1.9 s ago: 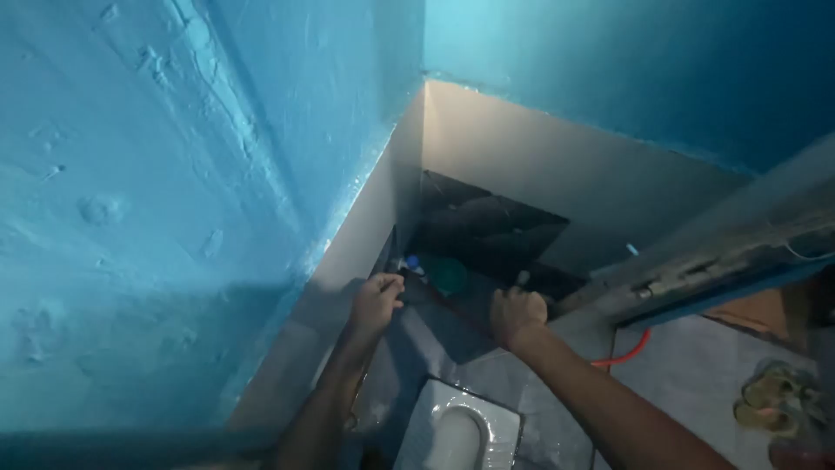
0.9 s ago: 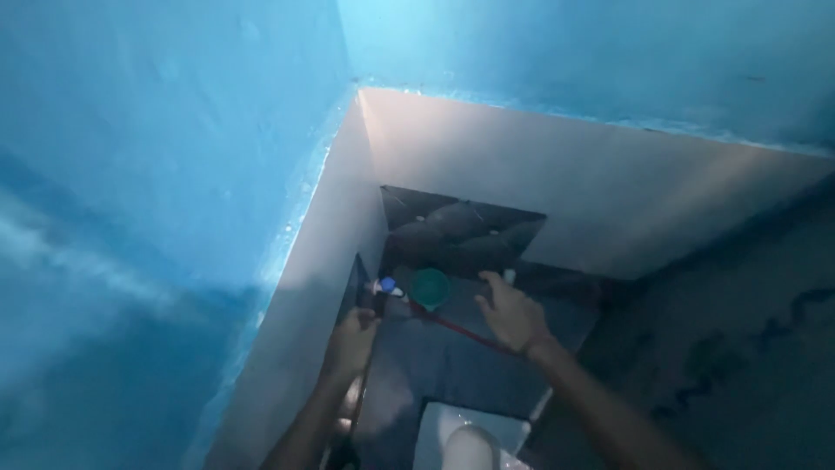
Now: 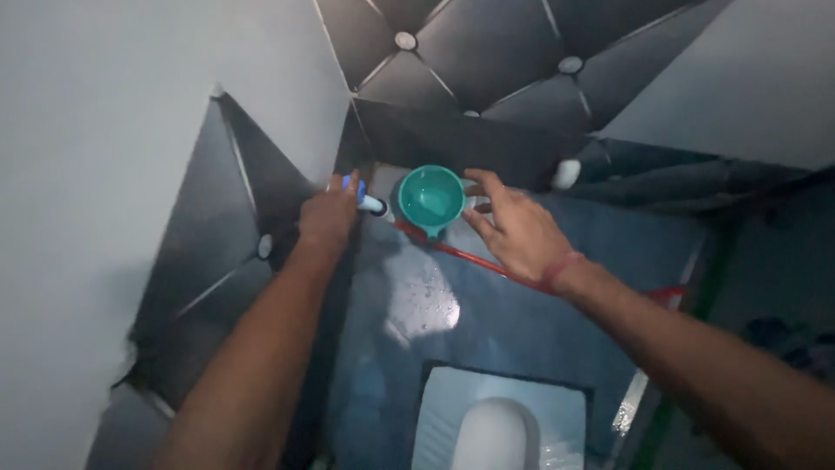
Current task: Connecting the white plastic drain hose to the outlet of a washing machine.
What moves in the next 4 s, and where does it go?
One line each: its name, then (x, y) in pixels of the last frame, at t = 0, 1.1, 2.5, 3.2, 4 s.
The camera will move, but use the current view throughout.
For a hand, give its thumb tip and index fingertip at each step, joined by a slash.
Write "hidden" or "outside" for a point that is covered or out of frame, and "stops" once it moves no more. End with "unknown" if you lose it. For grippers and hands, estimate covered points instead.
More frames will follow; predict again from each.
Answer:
left hand: (347, 200)/(352, 171) (361, 198)/(345, 198) (384, 210)/(357, 213) unknown
right hand: (469, 211)/(470, 176) (484, 202)/(486, 174) (534, 207)/(544, 169) unknown

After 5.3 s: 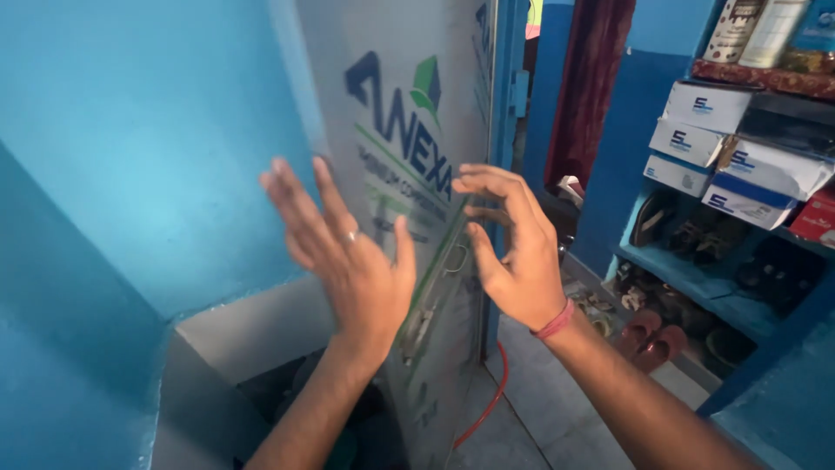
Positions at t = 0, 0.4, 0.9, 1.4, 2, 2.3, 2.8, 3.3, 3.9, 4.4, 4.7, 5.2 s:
grey aluminium door with ANEXA logo: (411, 196) (336, 200) (414, 144) (414, 144) (414, 144) hidden hidden hidden hidden hidden hidden hidden
left hand: (405, 219)/(322, 166) (488, 241)/(482, 196) (541, 201)/(536, 178) (548, 157)/(545, 153) (559, 124)/(554, 124) (545, 107)/(539, 107) (492, 94)/(487, 97) (442, 90)/(437, 94) (389, 99)/(384, 104) (322, 94)/(318, 100) (293, 93)/(289, 97) (264, 83)/(262, 86)
right hand: (473, 222)/(468, 180) (524, 219)/(521, 198) (572, 187)/(572, 180) (566, 149)/(565, 148) (569, 111)/(566, 111) (563, 90)/(558, 91) (508, 76)/(504, 78) (457, 74)/(453, 76) (388, 80)/(385, 83) (330, 79)/(327, 82) (302, 74)/(299, 77) (275, 62)/(272, 65)

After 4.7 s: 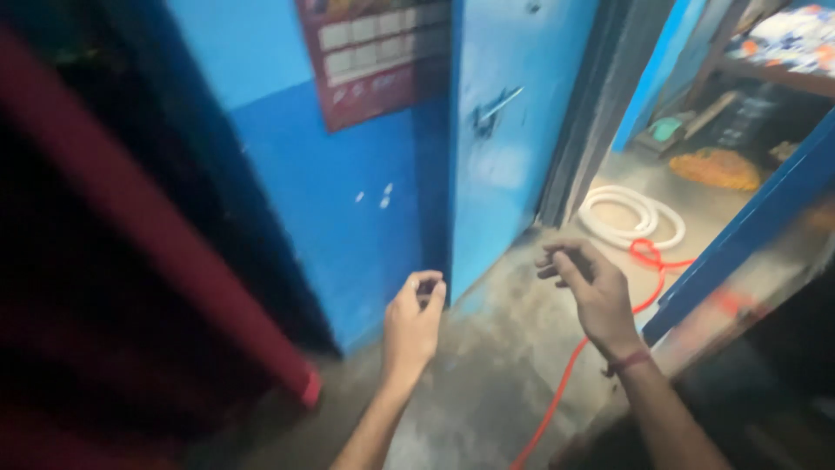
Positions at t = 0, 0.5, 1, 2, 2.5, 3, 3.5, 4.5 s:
orange-red water hose: (574, 355) (574, 355) (574, 355) (574, 355) (574, 355) (574, 355) (574, 355) outside
left hand: (439, 292)/(434, 285) (540, 155)/(537, 155) (600, 79)/(600, 84) (754, 17)/(757, 22) (807, 4)/(811, 11) outside outside outside
right hand: (560, 257)/(547, 250) (629, 119)/(619, 119) (679, 65)/(674, 67) outside/(803, 5) outside outside outside outside

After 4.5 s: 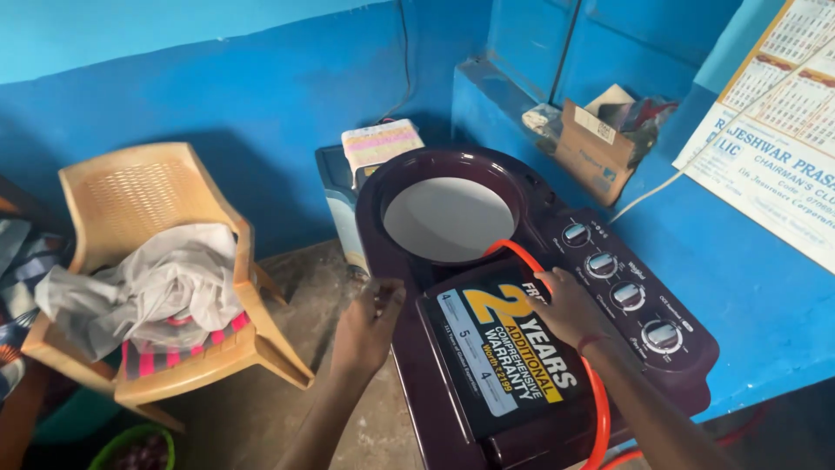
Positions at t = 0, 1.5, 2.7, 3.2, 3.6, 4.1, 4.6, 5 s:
orange-red water hose: (584, 359) (586, 331) (511, 254) (496, 285) (477, 292) (477, 292) (478, 326) (483, 336)
left hand: (398, 289)/(395, 285) (424, 193)/(428, 188) (478, 177)/(486, 209) (467, 200)/(470, 204) (457, 212)/(459, 211) (473, 215)/(477, 219) (450, 222)/(459, 229) (425, 187)/(434, 186)
right hand: (530, 299)/(540, 273) (476, 226)/(476, 222) (473, 176)/(487, 187) (460, 202)/(474, 209) (447, 217)/(457, 209) (445, 214)/(457, 217) (453, 217)/(461, 224) (460, 224)/(467, 221)

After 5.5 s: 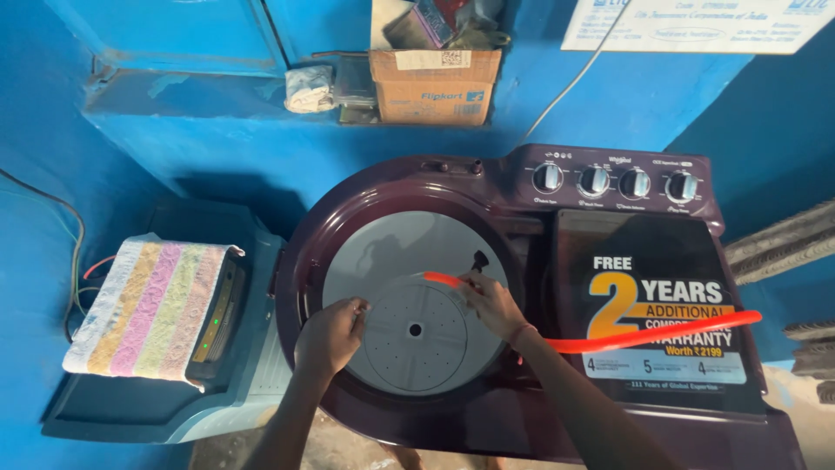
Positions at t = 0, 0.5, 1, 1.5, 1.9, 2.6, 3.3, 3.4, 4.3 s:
orange-red water hose: (568, 346) (571, 349) (579, 350) (576, 350) (560, 322) (599, 307) (595, 296) (603, 286) (591, 252)
right hand: (459, 284)/(457, 284) (455, 295)/(454, 292) (473, 283)/(463, 274) (456, 295)/(455, 283) (441, 296)/(439, 289) (508, 295)/(502, 276) (579, 300)/(591, 289) (583, 291)/(593, 285) (497, 258)/(510, 233)

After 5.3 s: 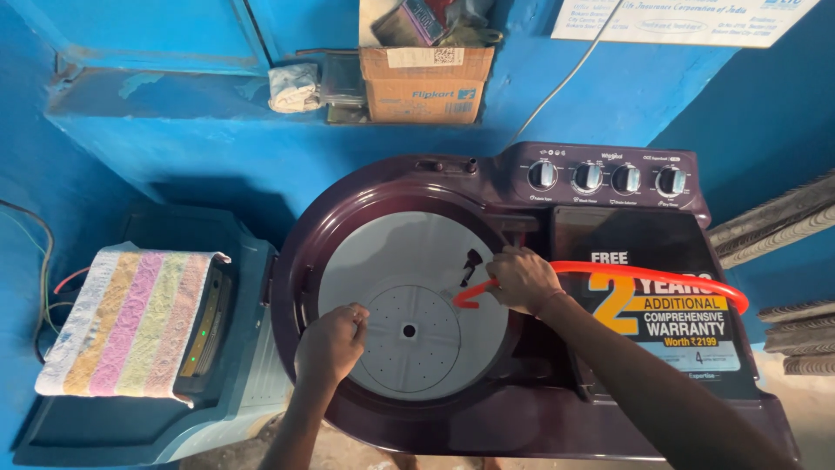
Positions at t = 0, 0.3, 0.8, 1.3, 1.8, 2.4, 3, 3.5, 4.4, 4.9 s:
orange-red water hose: (574, 266) (578, 268) (578, 266) (602, 262) (598, 256) stops
left hand: (362, 319)/(363, 314) (365, 321)/(364, 316) (367, 326)/(360, 301) (380, 330)/(371, 297) (502, 341)/(488, 319) (477, 384)/(450, 393) (470, 383)/(444, 400) (474, 383)/(449, 391) outside outside
right hand: (486, 288)/(495, 280) (488, 288)/(494, 280) (489, 287)/(491, 279) (567, 305)/(568, 280) (783, 374)/(801, 347) (752, 376)/(774, 359) (758, 379)/(783, 355) (753, 375)/(783, 353) outside outside

